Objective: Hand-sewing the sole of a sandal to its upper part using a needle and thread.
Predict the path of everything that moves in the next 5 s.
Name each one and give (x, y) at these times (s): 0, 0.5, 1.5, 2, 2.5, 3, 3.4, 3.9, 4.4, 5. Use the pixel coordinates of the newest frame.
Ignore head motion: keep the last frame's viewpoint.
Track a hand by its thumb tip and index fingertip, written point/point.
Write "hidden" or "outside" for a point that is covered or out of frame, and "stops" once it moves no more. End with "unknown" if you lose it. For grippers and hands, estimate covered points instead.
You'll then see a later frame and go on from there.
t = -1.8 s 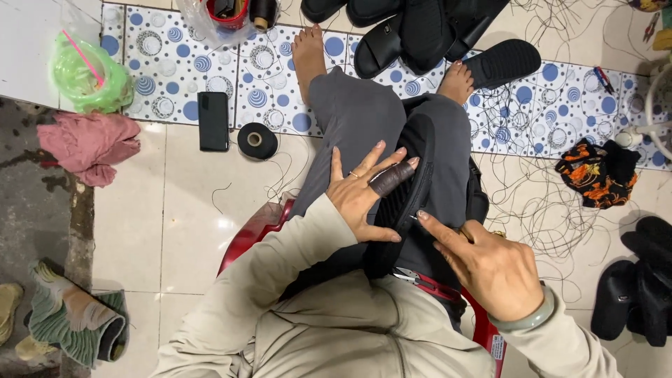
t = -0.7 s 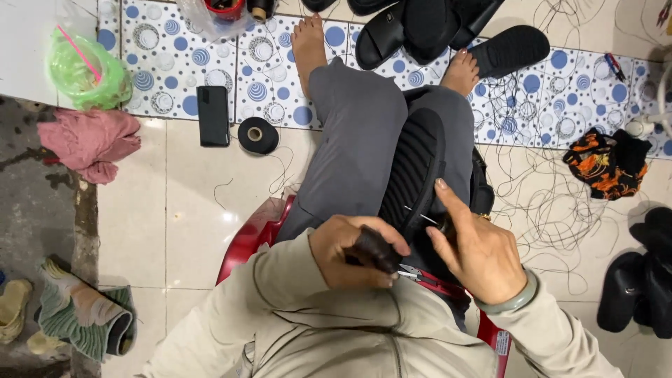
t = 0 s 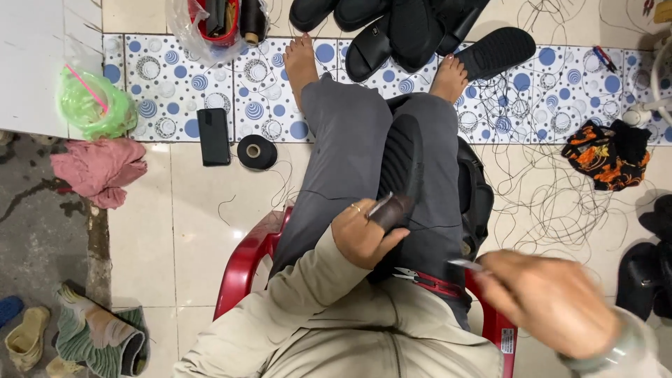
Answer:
sewing awl with wooden handle: (475, 268) (436, 230) (442, 227) (434, 229) (456, 226) (483, 222) (492, 236) (428, 218) (426, 217) (427, 212)
black sewing thread strand: (436, 227) (414, 224) (413, 232) (405, 236) hidden hidden hidden hidden hidden hidden
left hand: (406, 226)/(389, 209) (388, 247)/(380, 207) (389, 244)/(376, 214) (383, 247)/(373, 217) (356, 273)/(325, 264) (392, 111)/(394, 115) (327, 75)/(350, 82) (401, 245)/(401, 159) (403, 240)/(406, 159) (407, 234)/(412, 156)
right hand: (480, 282)/(495, 287) (423, 235)/(418, 226) (416, 234)/(416, 223) (405, 244)/(404, 234) (554, 288)/(551, 279) (460, 217)/(461, 234) (503, 208)/(491, 215) (441, 241)/(422, 211) (441, 241)/(420, 209) (419, 224)/(416, 208)

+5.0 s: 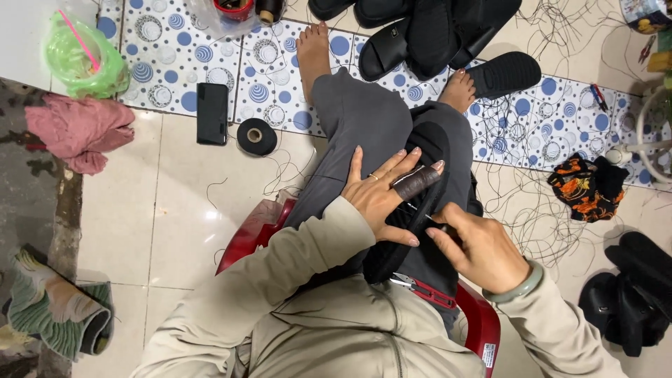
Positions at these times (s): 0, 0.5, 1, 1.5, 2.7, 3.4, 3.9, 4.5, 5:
black sandal with ribbed sole: (412, 202) (421, 191) (422, 203) stops
sewing awl with wooden handle: (441, 225) (444, 232) (459, 239) (448, 234) (491, 252) (593, 344) (573, 297) (448, 226) (452, 225)
black sewing thread strand: hidden hidden (337, 207) hidden (453, 241) hidden hidden hidden hidden
left hand: (418, 243)/(436, 168) (409, 271)/(417, 261) (415, 240)/(403, 196) (376, 235)/(346, 232) (410, 268)/(408, 239) (427, 204)/(394, 212) (374, 59)/(390, 79) (427, 243)/(444, 164) (430, 242)/(450, 166)
right hand: (432, 235)/(430, 219) (436, 239)/(454, 206) (461, 245)/(442, 195) (442, 241)/(450, 190) (497, 260)/(485, 267) (601, 349)/outside (576, 272)/(577, 288) (461, 246)/(448, 215) (465, 240)/(447, 194)

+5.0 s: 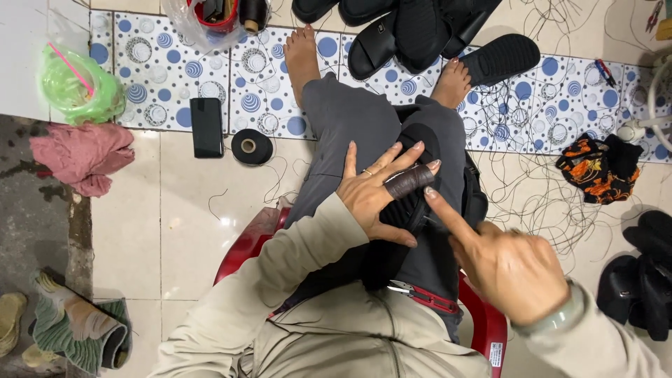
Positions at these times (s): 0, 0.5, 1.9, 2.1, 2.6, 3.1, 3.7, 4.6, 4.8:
sewing awl with wooden handle: (441, 227) (448, 233) (468, 235) (446, 245) (664, 339) (556, 259) (440, 224) (445, 224) (447, 225)
black sewing thread strand: hidden hidden (432, 228) (421, 234) hidden hidden hidden hidden (358, 203)
left hand: (417, 248)/(434, 167) (391, 199)/(377, 202) (398, 268)/(398, 217) (395, 266)/(390, 214) (375, 56)/(397, 66) (267, 126)/(243, 110) (413, 249)/(422, 166) (394, 257)/(383, 248) (395, 262)/(400, 254)
right hand: (456, 242)/(434, 196) (441, 242)/(445, 199) (448, 239)/(444, 231) (428, 244)/(431, 243) (620, 334)/(622, 343) (548, 273)/(551, 234) (462, 243)/(440, 212) (441, 231)/(449, 227) (440, 233)/(450, 188)

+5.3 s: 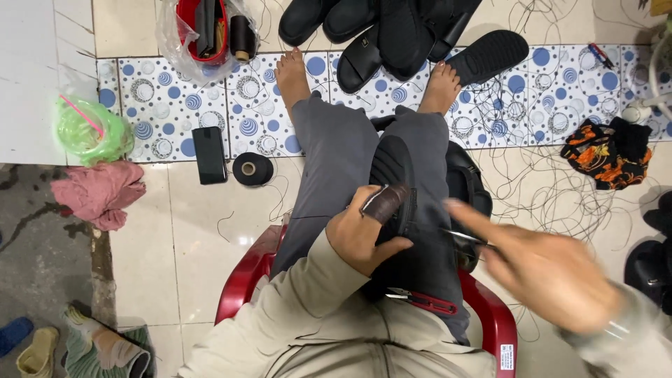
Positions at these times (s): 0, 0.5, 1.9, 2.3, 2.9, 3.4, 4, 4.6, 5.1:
black sandal with ribbed sole: (393, 205) (393, 214) (380, 214) (380, 214) (374, 218) (380, 213) (384, 210) (384, 212) (382, 216)
sewing awl with wooden handle: (478, 243) (454, 229) (456, 284) (538, 243) (407, 235) (418, 229) (418, 230) (416, 235) (418, 236)
black sewing thread strand: (315, 216) (421, 231) hidden hidden hidden hidden hidden (379, 223) (379, 226)
left hand: (413, 240)/(400, 194) (412, 259)/(377, 189) (332, 64)/(355, 68) (253, 142)/(247, 147) (387, 251)/(386, 175) (394, 248)/(399, 173) (380, 282)/(367, 277) (376, 233)/(372, 174) (376, 234)/(369, 177)
right hand: (484, 254)/(453, 203) (430, 241)/(437, 226) (451, 248)/(463, 271) (533, 223)/(540, 198) (426, 250)/(402, 223) (428, 240)/(406, 195) (411, 239)/(403, 205) (411, 237)/(400, 208) (433, 250)/(410, 224)

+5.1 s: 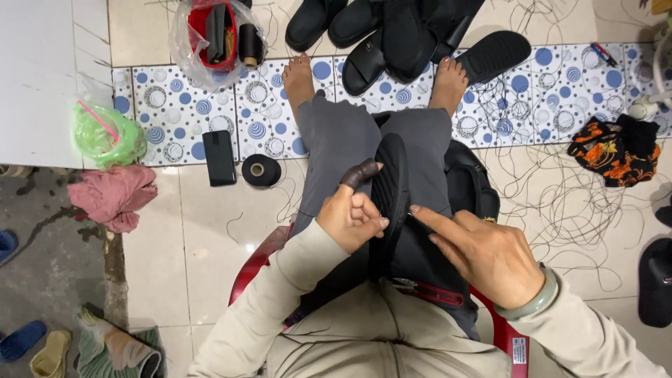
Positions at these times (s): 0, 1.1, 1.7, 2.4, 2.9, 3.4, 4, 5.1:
black sandal with ribbed sole: (390, 205) (389, 205) (389, 205) (389, 205) (389, 205) (389, 205) (385, 201) (377, 197)
sewing awl with wooden handle: (425, 223) (423, 220) (422, 221) (452, 229) (568, 289) (578, 264) (416, 213) (424, 214)
black sewing thread strand: (386, 215) (373, 211) (379, 214) (415, 225) hidden hidden hidden hidden
left hand: (384, 222)/(376, 167) (362, 222)/(354, 219) (371, 228)/(368, 179) (375, 253)/(368, 203) (377, 202)/(388, 200) (329, 76)/(349, 79) (396, 235)/(394, 147) (365, 224)/(357, 221)
right hand: (440, 236)/(417, 211) (420, 230)/(415, 201) (421, 231)/(409, 205) (428, 231)/(431, 229) (598, 286)/(586, 289) (553, 249)/(560, 243) (435, 232)/(413, 204) (421, 226)/(414, 188)

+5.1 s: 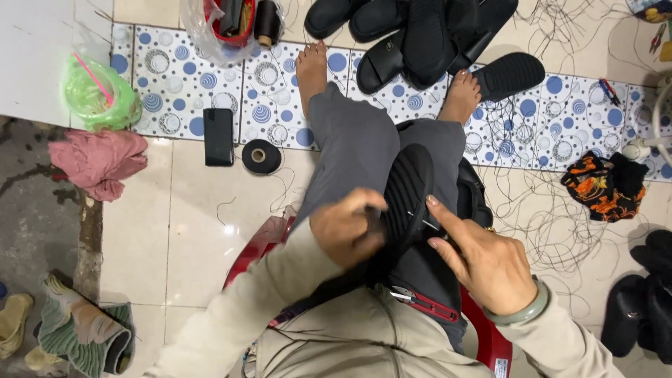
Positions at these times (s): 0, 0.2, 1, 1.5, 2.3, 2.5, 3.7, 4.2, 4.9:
sewing awl with wooden handle: (440, 231) (436, 229) (496, 267) (462, 246) (527, 295) (508, 286) (438, 218) (440, 224) (434, 225)
left hand: (381, 233)/(372, 229) (390, 243)/(403, 241) (359, 218)/(334, 233) (374, 241)/(341, 241) (387, 95)/(397, 98) (337, 50)/(356, 51) (419, 241)/(430, 155) (411, 244)/(416, 164) (390, 269)/(402, 256)
right hand: (435, 242)/(433, 203) (433, 238)/(428, 200) (472, 261)/(484, 281) (439, 237)/(440, 227) (601, 272)/(581, 295) (506, 266)/(502, 295) (456, 233)/(427, 192) (434, 231)/(423, 197) (434, 233)/(427, 198)

